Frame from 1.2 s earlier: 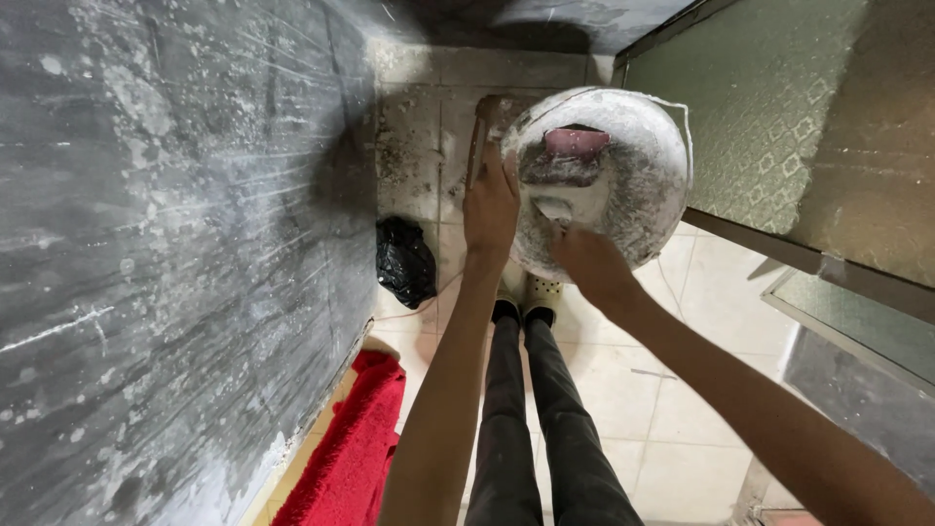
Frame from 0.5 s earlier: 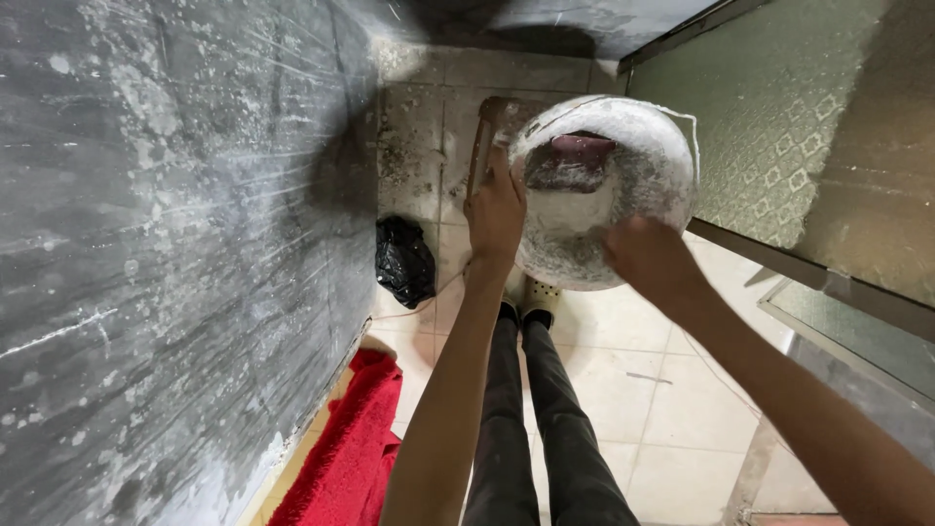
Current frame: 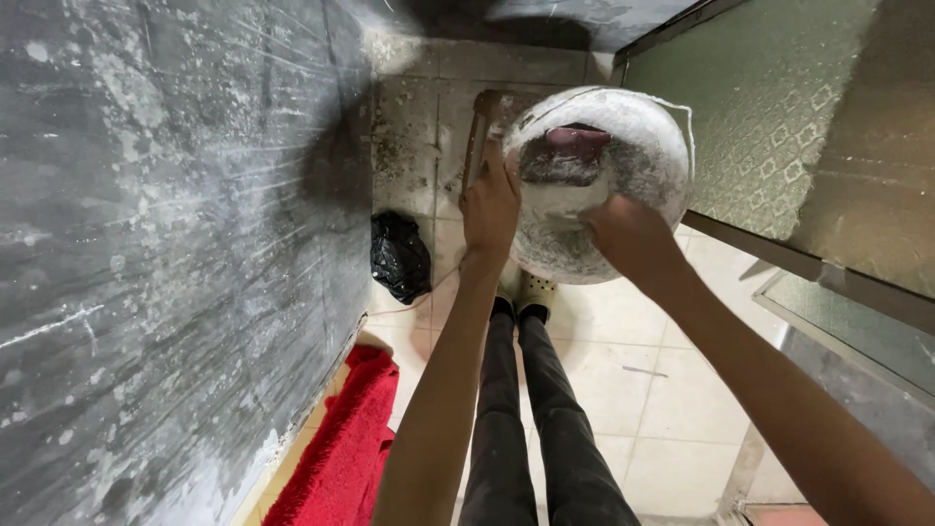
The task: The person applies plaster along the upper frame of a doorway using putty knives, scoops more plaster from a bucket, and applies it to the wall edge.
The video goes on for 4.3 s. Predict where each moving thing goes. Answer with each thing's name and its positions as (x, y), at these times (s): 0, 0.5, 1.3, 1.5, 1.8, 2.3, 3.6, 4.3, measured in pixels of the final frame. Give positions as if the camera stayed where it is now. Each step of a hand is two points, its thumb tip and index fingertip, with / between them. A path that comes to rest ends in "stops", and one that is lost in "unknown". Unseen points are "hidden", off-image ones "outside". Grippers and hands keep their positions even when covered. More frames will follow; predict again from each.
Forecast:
white plaster bucket: (595, 184) (601, 187) (607, 185) (606, 189) (610, 186) (605, 182) (573, 195) (516, 246)
small putty knife with dark handle: (581, 219) (588, 216) (582, 222) (614, 225) (594, 235) (588, 242) (600, 208) (585, 229)
left hand: (511, 159)/(491, 143) (517, 159)/(498, 146) (521, 159)/(506, 145) (521, 162)/(505, 149) (524, 158)/(506, 147) (520, 159)/(502, 146) (491, 177)/(472, 171) (426, 236)/(405, 226)
right hand: (596, 228)/(585, 220) (596, 233)/(591, 231) (601, 243)/(581, 224) (627, 229)/(619, 218) (614, 246)/(605, 241) (606, 250)/(596, 240) (595, 220)/(616, 202) (567, 240)/(605, 228)

